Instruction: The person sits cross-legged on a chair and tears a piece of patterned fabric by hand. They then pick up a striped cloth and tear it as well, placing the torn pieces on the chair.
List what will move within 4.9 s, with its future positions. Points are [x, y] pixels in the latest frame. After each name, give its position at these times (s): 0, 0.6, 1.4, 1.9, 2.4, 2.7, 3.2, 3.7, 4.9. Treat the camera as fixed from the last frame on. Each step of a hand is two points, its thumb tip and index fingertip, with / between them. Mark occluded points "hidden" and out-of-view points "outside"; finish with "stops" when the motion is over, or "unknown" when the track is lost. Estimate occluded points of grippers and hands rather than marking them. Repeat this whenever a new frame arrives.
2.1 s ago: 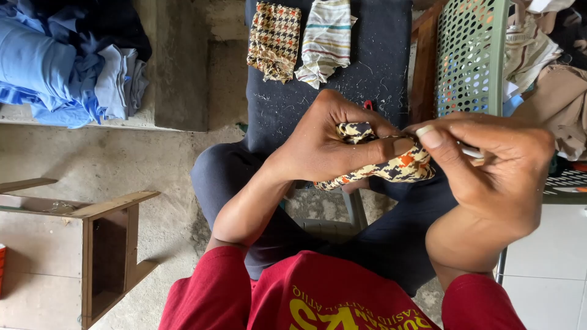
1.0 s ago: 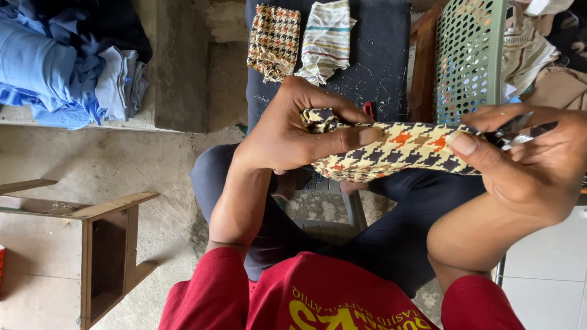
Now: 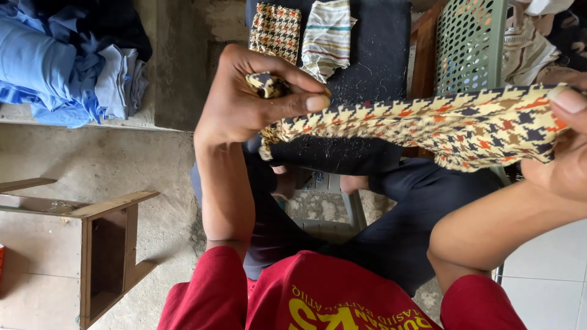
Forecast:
cream houndstooth fabric piece: [422, 124] [420, 114] [376, 113] [362, 116] [363, 118] [363, 118] [361, 118] [366, 121] [369, 128]
small metal thread snips: hidden hidden [517, 124] [444, 138] [431, 138] [431, 137] [430, 136] [434, 138] hidden
left hand: [327, 106]/[324, 89] [326, 96]/[320, 105] [375, 103]/[308, 92] [390, 135]/[325, 109] [396, 137]/[330, 110] [398, 137]/[329, 111] [401, 136]/[330, 111] [397, 143]/[337, 116] [401, 146]/[342, 120]
right hand: [521, 143]/[561, 97] [563, 89]/[558, 86] [479, 131]/[467, 117] [442, 142]/[439, 119] [433, 139]/[428, 126] [432, 140]/[428, 132] [432, 139]/[427, 129] [434, 140]/[435, 129] [428, 140]/[427, 129]

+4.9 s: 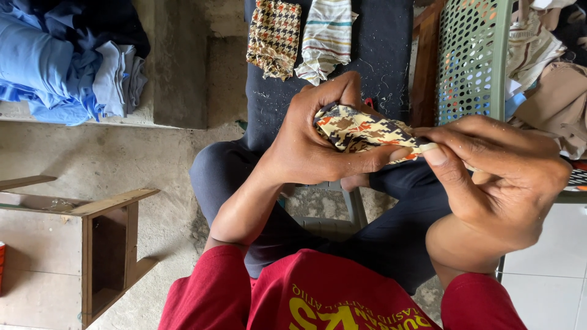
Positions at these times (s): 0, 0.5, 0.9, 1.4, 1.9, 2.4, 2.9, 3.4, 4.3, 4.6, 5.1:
cream houndstooth fabric piece: [367, 133] [372, 138] [370, 139] [370, 141] [369, 138] [370, 141] [370, 142] [371, 142] [368, 146] stops
small metal thread snips: hidden hidden hidden hidden [443, 136] [436, 138] [430, 140] [424, 142] hidden hidden hidden
left hand: [400, 151]/[339, 125] [402, 162]/[350, 134] [401, 164]/[347, 135] [403, 167]/[348, 136] [396, 165]/[351, 136] [401, 167]/[350, 137] [404, 170]/[348, 137] [399, 164]/[348, 135] [401, 176]/[351, 141] [400, 176]/[351, 145] [400, 179]/[352, 147]
right hand: [427, 143]/[427, 132] [433, 143]/[432, 133] [424, 147]/[422, 128] [423, 145]/[415, 126] [443, 139]/[442, 119] [424, 151]/[419, 135] [425, 147]/[418, 132] [431, 141]/[428, 123] [419, 156]/[411, 133] [418, 159]/[408, 134] [420, 159]/[411, 139]

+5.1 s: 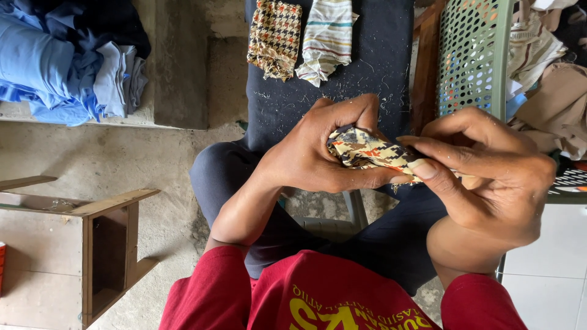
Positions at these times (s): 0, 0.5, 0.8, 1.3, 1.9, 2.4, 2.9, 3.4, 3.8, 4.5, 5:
cream houndstooth fabric piece: [369, 150] [367, 149] [367, 148] [368, 148] [368, 151] [370, 152] [370, 152] [376, 145] [387, 148] stops
small metal thread snips: hidden hidden hidden hidden hidden hidden [412, 147] [459, 150] [486, 142] [484, 136] [493, 132]
left hand: [400, 180]/[353, 148] [398, 176]/[351, 143] [398, 174]/[350, 141] [399, 174]/[347, 141] [398, 176]/[350, 143] [400, 177]/[354, 147] [399, 179]/[354, 145] [408, 172]/[373, 140] [399, 142]/[396, 136] [381, 121]/[387, 124] [403, 136]/[402, 127]
right hand: [421, 160]/[412, 140] [419, 159]/[408, 139] [419, 156]/[410, 136] [421, 151]/[414, 134] [414, 151]/[411, 130] [412, 152]/[404, 133] [418, 147]/[413, 128] [402, 144]/[418, 143] [436, 128]/[446, 126] [435, 128]/[441, 124] [444, 118]/[447, 120]

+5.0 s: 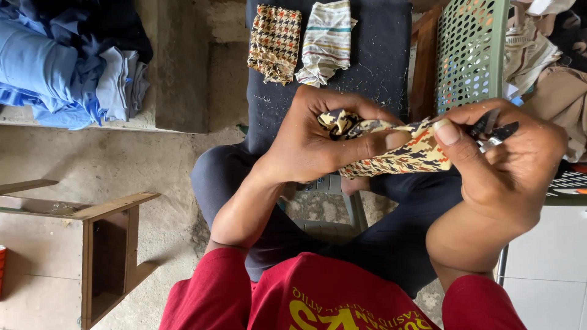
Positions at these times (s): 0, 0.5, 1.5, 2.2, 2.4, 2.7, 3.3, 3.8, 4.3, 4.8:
cream houndstooth fabric piece: [390, 149] [370, 151] [373, 150] [376, 154] [376, 154] [377, 151] [361, 153] [352, 123] [360, 114] [357, 123]
small metal thread snips: [489, 134] [439, 139] [425, 142] [481, 143] [488, 140] [493, 136] [453, 147] [465, 126] [463, 134] [454, 135]
left hand: [401, 137]/[400, 128] [391, 138]/[391, 134] [396, 146]/[403, 140] [383, 135]/[368, 157] [377, 140]/[372, 149] [386, 139]/[384, 141] [380, 152]/[375, 142] [349, 118]/[339, 109] [388, 125]/[387, 65] [391, 152]/[376, 107]
right hand: [441, 120]/[444, 122] [445, 148]/[430, 115] [425, 140]/[425, 144] [415, 136]/[421, 130] [424, 135]/[428, 137] [429, 131]/[439, 130] [394, 140]/[397, 139] [416, 116]/[424, 121] [412, 115]/[421, 117] [403, 122]/[411, 132]

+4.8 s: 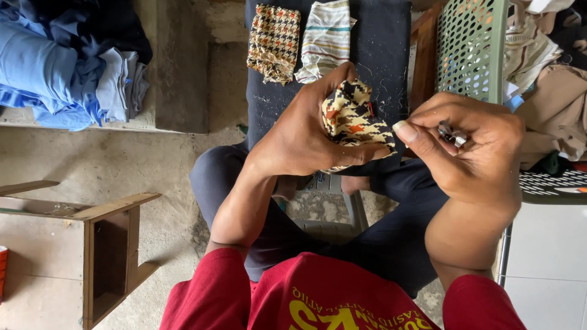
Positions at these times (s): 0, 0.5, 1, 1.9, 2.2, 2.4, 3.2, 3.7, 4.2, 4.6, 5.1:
cream houndstooth fabric piece: [354, 124] [355, 128] [356, 133] [352, 132] [343, 134] [348, 139] [366, 124] [369, 124] [364, 132] [356, 143] [363, 153]
small metal thread snips: [451, 135] [468, 128] [444, 138] [443, 111] [419, 140] [441, 152] [483, 160] [488, 156] [482, 154] [443, 149] [460, 163]
left hand: [388, 152]/[373, 107] [384, 162]/[364, 113] [383, 165]/[362, 120] [384, 163]/[359, 121] [374, 166]/[334, 124] [377, 170]/[341, 135] [386, 144]/[384, 121] [393, 134]/[393, 127] [392, 143]/[382, 142] [387, 151]/[383, 147] [392, 156]/[361, 168]
right hand: [400, 122]/[409, 132] [419, 107]/[424, 118] [385, 134]/[395, 143] [441, 124]/[416, 101] [425, 149]/[415, 124] [392, 168]/[404, 139] [420, 136]/[437, 130] [422, 128]/[434, 127] [417, 128]/[426, 134] [447, 162]/[434, 128] [405, 145]/[412, 143]

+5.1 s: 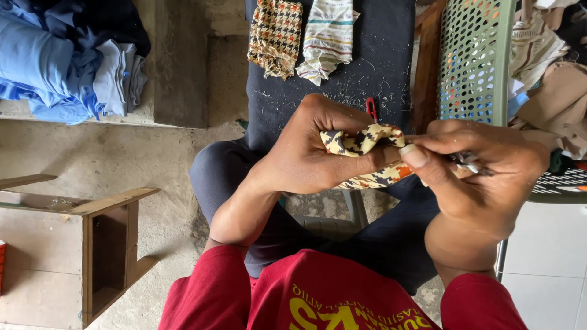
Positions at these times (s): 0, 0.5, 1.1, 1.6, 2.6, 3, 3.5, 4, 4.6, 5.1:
small metal thread snips: [468, 163] [508, 135] [429, 147] [424, 152] hidden hidden hidden hidden hidden [423, 148]
left hand: [400, 155]/[366, 168] [397, 157]/[393, 150] [391, 144]/[381, 149] [395, 149]/[368, 162] [395, 153]/[379, 160] [397, 152]/[377, 162] [397, 151]/[381, 159] [397, 150]/[381, 158] [400, 152]/[391, 154] [401, 153]/[389, 158]
right hand: [411, 144]/[419, 141] [457, 108]/[467, 127] [438, 152]/[428, 139] [438, 159]/[463, 149] [439, 157]/[478, 159] [440, 155]/[466, 159] [434, 153]/[464, 160] [438, 145]/[443, 150] [434, 143]/[422, 151] [439, 141]/[447, 187]

